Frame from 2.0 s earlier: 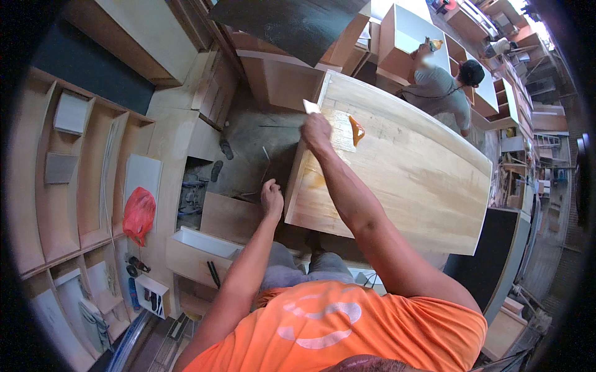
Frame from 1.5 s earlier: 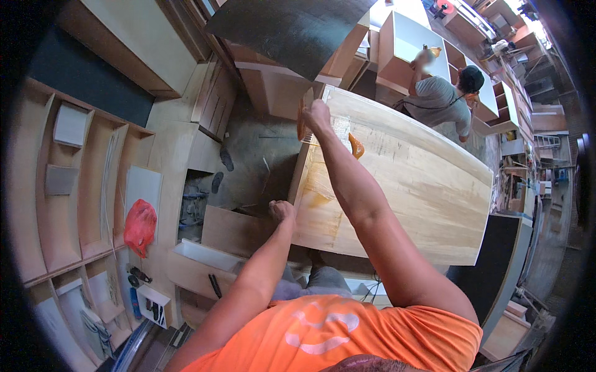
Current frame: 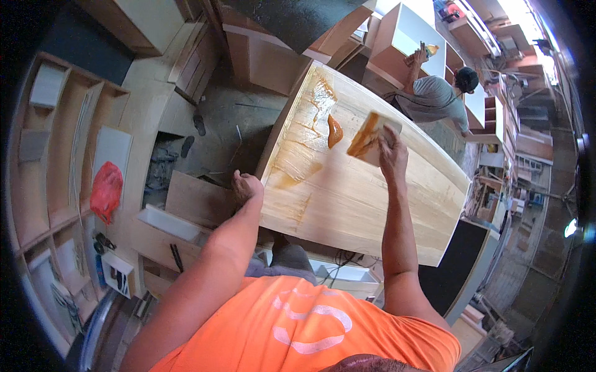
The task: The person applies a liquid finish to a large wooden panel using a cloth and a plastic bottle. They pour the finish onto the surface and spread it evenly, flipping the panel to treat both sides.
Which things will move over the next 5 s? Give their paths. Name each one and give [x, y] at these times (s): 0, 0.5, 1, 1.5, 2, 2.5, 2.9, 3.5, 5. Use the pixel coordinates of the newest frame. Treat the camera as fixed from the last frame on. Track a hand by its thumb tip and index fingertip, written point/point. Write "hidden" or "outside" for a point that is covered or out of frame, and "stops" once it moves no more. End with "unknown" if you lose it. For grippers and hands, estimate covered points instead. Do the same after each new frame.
flat plastic spreader: [373, 139] [361, 153] [337, 138] [328, 42] [335, 72] [366, 78] [380, 96] [406, 112] [454, 135]
left hand: [241, 175]/[236, 171] [236, 172]/[232, 169] [242, 176]/[239, 174] [241, 177]/[237, 174] [241, 178]/[237, 175] [238, 176]/[235, 174] [231, 172]/[225, 169] [220, 176]/[212, 173] [387, 178]/[387, 175]
right hand: [378, 138]/[390, 122] [368, 155]/[368, 149] [351, 133]/[352, 130] [340, 48]/[343, 45] [349, 73]/[352, 72] [378, 81]/[383, 80] [391, 98]/[394, 96] [416, 120]/[418, 117] [455, 145]/[457, 144]

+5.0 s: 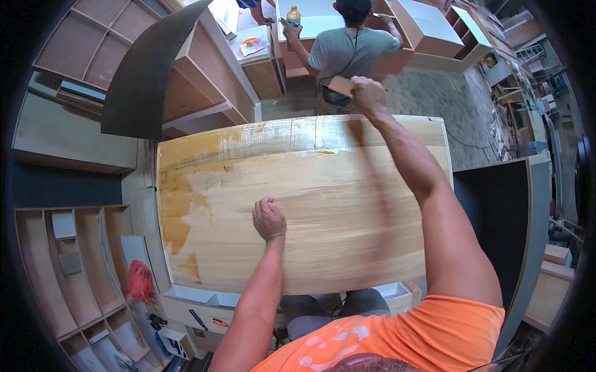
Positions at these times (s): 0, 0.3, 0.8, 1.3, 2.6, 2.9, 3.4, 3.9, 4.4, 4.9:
flat plastic spreader: [342, 86] [365, 111] [390, 92] [408, 128] [454, 143] [453, 162] [447, 209] [463, 244] [439, 238] [467, 194]
left hand: [269, 204]/[270, 200] [270, 203]/[269, 199] [264, 205]/[264, 201] [261, 209]/[260, 205] [259, 204]/[257, 201] stops
right hand: [356, 96]/[357, 93] [378, 107]/[381, 105] [406, 99]/[406, 97] [423, 125]/[423, 124] [459, 149]/[460, 147] [458, 172]/[459, 172] [455, 215]/[458, 216] [455, 253]/[459, 254] [452, 246]/[454, 247] [467, 203]/[466, 204]

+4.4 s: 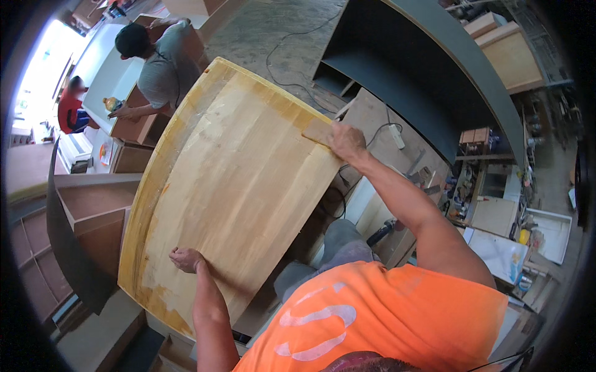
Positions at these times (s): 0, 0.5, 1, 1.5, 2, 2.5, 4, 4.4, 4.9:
flat plastic spreader: [319, 133] [300, 75] [238, 83] [208, 59] [221, 57] [245, 60] [353, 128] [362, 134] [266, 66]
left hand: [177, 251]/[175, 250] [179, 252]/[178, 251] [181, 253]/[179, 251] [182, 254]/[181, 252] [182, 254]/[180, 253] [181, 254]/[180, 252] [178, 250]/[176, 250] [191, 260]/[187, 256] [335, 297]/[334, 296]
right hand: [338, 125]/[343, 124] [308, 82]/[310, 83] [252, 71]/[257, 70] [217, 54]/[220, 50] [229, 52]/[232, 46] [253, 59]/[258, 55] [358, 131]/[367, 125] [367, 132]/[374, 130] [289, 56]/[273, 42]

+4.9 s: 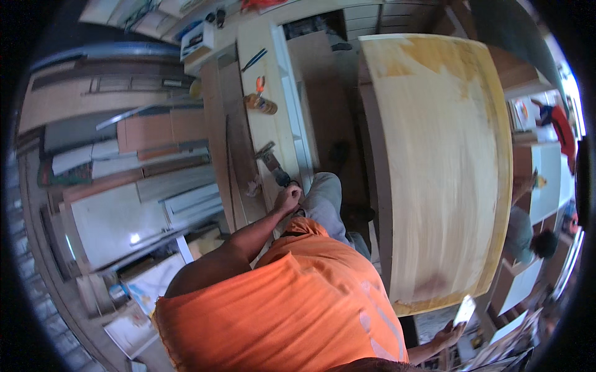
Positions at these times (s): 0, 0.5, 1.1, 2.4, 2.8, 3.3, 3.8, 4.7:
flat plastic spreader: [464, 312] [497, 213] [460, 250] [369, 324] [386, 322] [467, 329] [464, 290] [484, 285]
plastic bottle of amber finish: [261, 104] [261, 104] [256, 86] [518, 268] [509, 273] [484, 275] [496, 240] [456, 181]
left hand: [300, 190]/[299, 188] [272, 123]/[257, 126] [260, 80]/[242, 78] [496, 287]/[505, 286] [491, 296]/[504, 289] [475, 298]/[489, 291] [500, 262]/[516, 244] [462, 209]/[467, 178]
right hand: [456, 326]/[466, 325] [498, 231]/[496, 222] [461, 269]/[452, 272] [364, 330]/[366, 326] [383, 325]/[387, 324] [456, 333]/[462, 332] [455, 295]/[459, 294] [479, 288]/[481, 283]

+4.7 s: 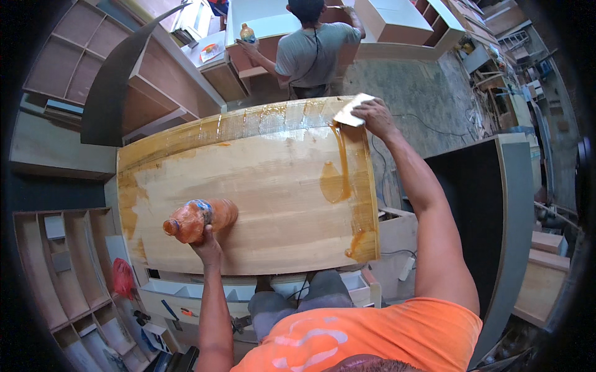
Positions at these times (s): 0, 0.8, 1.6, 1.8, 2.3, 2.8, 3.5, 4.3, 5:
flat plastic spreader: [354, 110] [353, 139] [373, 206] [353, 191] [367, 225] [339, 215] [343, 122] [348, 150] [347, 237]
plastic bottle of amber finish: [200, 219] [201, 216] [201, 216] [200, 214] [203, 211] [204, 211] [208, 217] [199, 217] [210, 208]
left hand: [209, 226]/[185, 219] [207, 222]/[184, 215] [209, 221]/[183, 210] [209, 218]/[180, 208] [214, 214]/[185, 202] [219, 216]/[185, 204] [228, 218]/[206, 209] [221, 216]/[200, 209] [234, 217]/[218, 202]
right hand: [360, 116]/[352, 115] [371, 138]/[364, 140] [385, 201]/[383, 204] [367, 196]/[366, 198] [375, 233]/[371, 232] [353, 222]/[347, 216] [349, 130]/[346, 125] [358, 157]/[356, 156] [363, 245]/[355, 235]

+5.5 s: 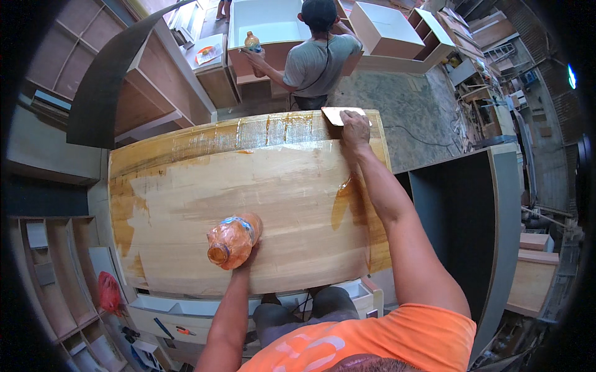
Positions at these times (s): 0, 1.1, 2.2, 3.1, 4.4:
flat plastic spreader: [340, 115] [363, 204] [319, 117] [330, 144] [297, 121]
plastic bottle of amber finish: [235, 238] [224, 219] [237, 239] [232, 241] [201, 242]
left hand: [259, 242]/[246, 228] [258, 232]/[239, 217] [226, 215]/[240, 218] [252, 241]/[246, 231] [190, 231]/[201, 221]
right hand: [346, 126]/[343, 120] [373, 212]/[371, 211] [324, 124]/[323, 122] [339, 149]/[337, 151] [301, 127]/[300, 123]

